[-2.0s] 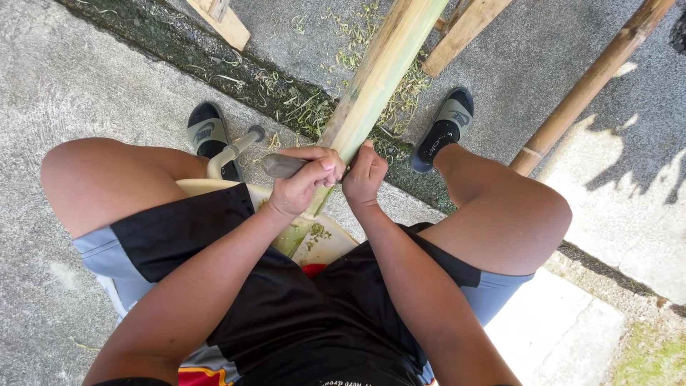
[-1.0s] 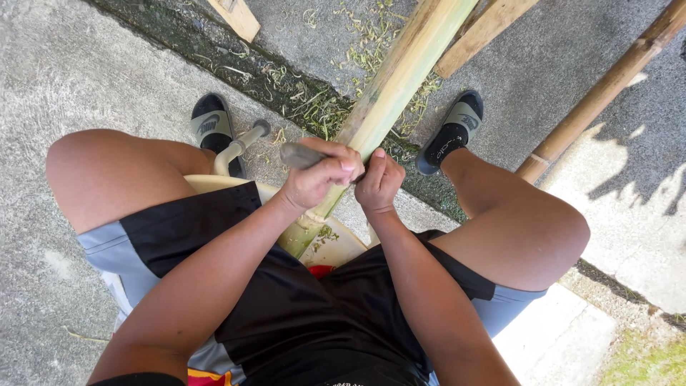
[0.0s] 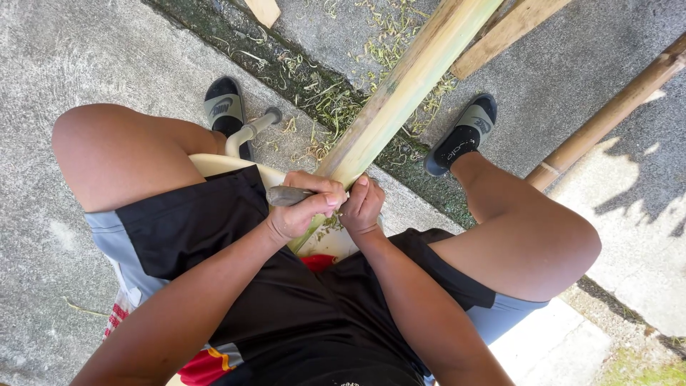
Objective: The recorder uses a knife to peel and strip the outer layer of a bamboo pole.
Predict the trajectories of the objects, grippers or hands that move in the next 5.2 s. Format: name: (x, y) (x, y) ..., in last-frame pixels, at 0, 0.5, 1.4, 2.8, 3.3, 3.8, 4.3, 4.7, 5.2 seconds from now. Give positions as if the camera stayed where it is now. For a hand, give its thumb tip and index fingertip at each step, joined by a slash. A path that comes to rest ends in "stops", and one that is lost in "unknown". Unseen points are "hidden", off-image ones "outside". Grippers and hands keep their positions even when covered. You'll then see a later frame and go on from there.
knife with dark wooden handle: (313, 198) (312, 198) (354, 169) (344, 152) (344, 151) (344, 149) (330, 158) (325, 173) (346, 156)
left hand: (332, 199)/(340, 204) (332, 205)/(325, 213) (376, 173)/(375, 186) (362, 147)/(365, 156) (362, 144)/(352, 164) (360, 142)/(359, 158) (348, 152)/(348, 167) (338, 169)/(329, 188) (364, 152)/(363, 166)
right hand: (356, 181)/(354, 187) (360, 181)/(349, 200) (374, 165)/(376, 172) (392, 143)/(381, 162) (401, 143)/(384, 168) (395, 143)/(389, 163) (385, 149)/(375, 168) (377, 161)/(364, 183) (397, 148)/(383, 171)

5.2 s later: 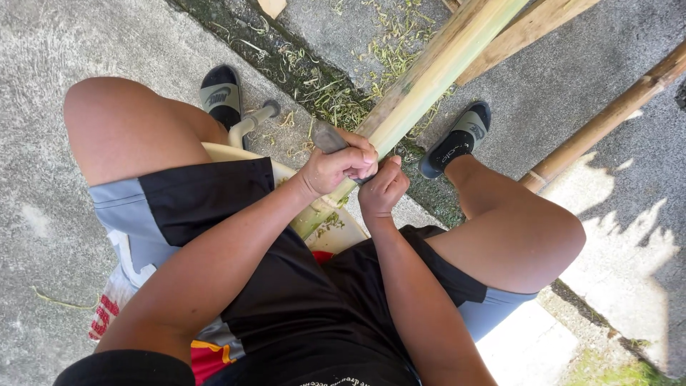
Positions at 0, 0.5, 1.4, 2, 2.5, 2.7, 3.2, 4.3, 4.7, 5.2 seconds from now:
knife with dark wooden handle: (345, 159) (349, 150) (334, 159) (341, 155) (335, 156) (342, 149) (328, 156) (350, 159) (350, 158) (344, 171)
left hand: (366, 156)/(364, 170) (366, 148)/(369, 156) (354, 162)/(352, 174) (360, 154)/(361, 164) (354, 146)/(344, 170) (359, 144)/(359, 158) (344, 151)/(338, 166) (370, 157)/(360, 169) (367, 151)/(360, 166) (362, 166)/(356, 180)
right hand: (395, 155)/(378, 177) (397, 150)/(380, 171) (379, 157)/(360, 174) (388, 150)/(372, 168) (389, 152)/(372, 171) (393, 150)/(377, 170) (381, 156)/(370, 175) (353, 192)/(369, 192) (356, 190)/(370, 187) (351, 201)/(357, 184)

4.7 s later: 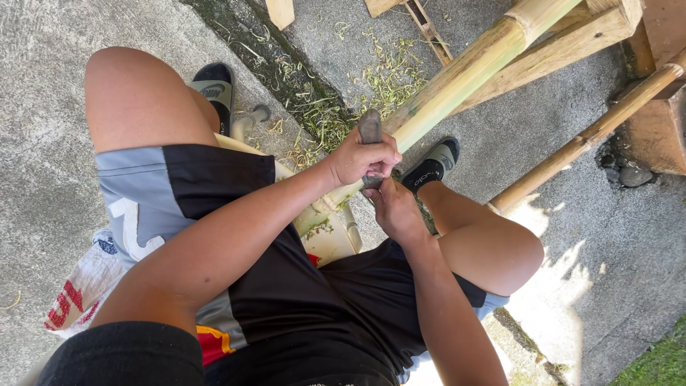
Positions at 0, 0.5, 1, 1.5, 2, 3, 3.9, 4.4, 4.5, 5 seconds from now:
knife with dark wooden handle: (372, 161) (363, 172) (362, 173) (350, 179) (342, 179) (365, 164) (352, 172) (346, 183) (351, 175) (345, 179)
left hand: (396, 156)/(386, 167) (386, 169)/(378, 180) (386, 170)/(377, 181) (374, 177)/(367, 188) (365, 174)/(362, 185) (388, 158)/(386, 169) (373, 166)/(362, 179) (368, 178)/(361, 190) (370, 169)/(357, 183) (363, 172)/(354, 188)
right hand: (366, 192)/(380, 191) (359, 201)/(368, 187) (361, 200)/(368, 187) (356, 204)/(362, 190) (351, 205)/(359, 193) (367, 193)/(380, 185) (358, 203)/(365, 201) (350, 212)/(358, 205) (361, 204)/(367, 205) (354, 213)/(364, 206)

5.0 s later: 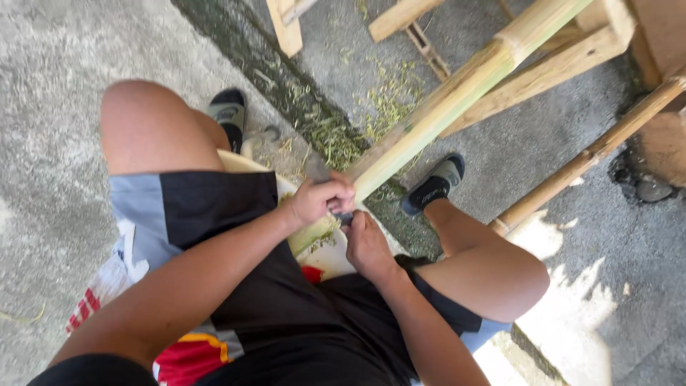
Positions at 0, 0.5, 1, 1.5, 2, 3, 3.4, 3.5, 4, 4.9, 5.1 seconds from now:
knife with dark wooden handle: (332, 197) (339, 191) (325, 198) (351, 179) (355, 151) (244, 88) (298, 146) (303, 150) (287, 130) (296, 108) (364, 95)
left hand: (347, 191)/(339, 206) (354, 180)/(341, 194) (344, 190)/(339, 202) (367, 158)/(361, 178) (344, 146)/(380, 137) (206, 56)/(252, 64) (320, 134)/(314, 126) (325, 136)/(319, 130) (277, 96)/(297, 116) (229, 82)/(284, 82) (305, 110)/(321, 125)
right hand: (344, 229)/(353, 222) (353, 221)/(361, 217) (330, 237)/(340, 229) (374, 209)/(378, 208) (424, 225)/(418, 226) (321, 187)/(321, 181) (267, 158)/(294, 123) (276, 167)/(301, 132) (360, 135)/(373, 121) (343, 125)/(356, 159) (395, 108)/(392, 152)

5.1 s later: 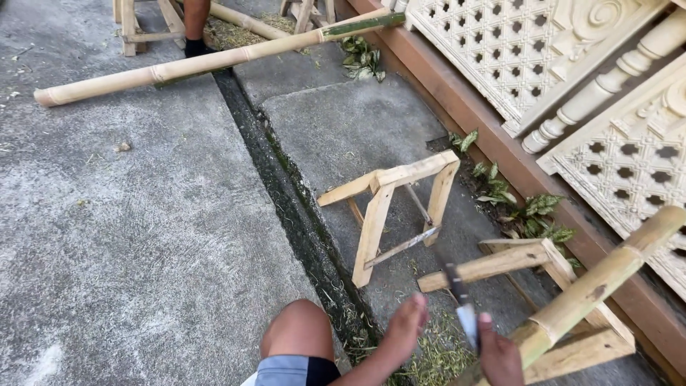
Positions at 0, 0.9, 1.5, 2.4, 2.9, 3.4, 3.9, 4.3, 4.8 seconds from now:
knife with dark wooden handle: (461, 298) (554, 311) (547, 292) (538, 291) (612, 314) (601, 354) (606, 347) (616, 354) (602, 361)
pale green peeled bamboo pole: (539, 330) (543, 325) (545, 322) (536, 324) (552, 323) (555, 323) (554, 317) (561, 317) (558, 311)
right hand: (490, 315)/(485, 354) (559, 335)/(553, 360) (560, 306)/(581, 336) (547, 304)/(566, 333) (603, 340)/(579, 355) (599, 359)/(578, 361) (614, 352)/(599, 347) (626, 357)/(611, 354) (613, 361)/(596, 353)

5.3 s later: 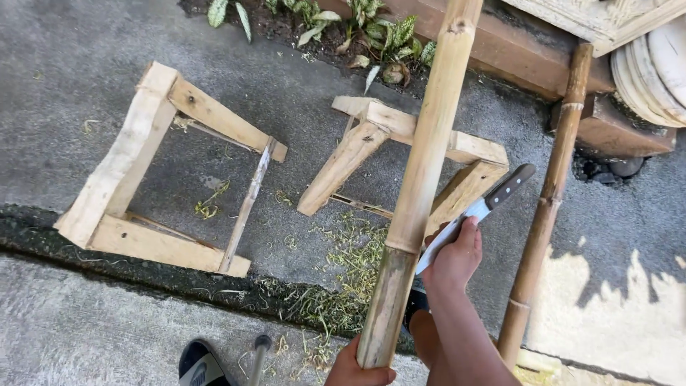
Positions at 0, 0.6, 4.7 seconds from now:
knife with dark wooden handle: (476, 214) (496, 230) (458, 258)
pale green peeled bamboo pole: (414, 209) (417, 250) (385, 245)
left hand: (391, 370)/(383, 333) (404, 374)/(390, 343) unknown
right hand: (473, 218)/(457, 222) (495, 231)/(483, 227) (467, 249)/(459, 257)

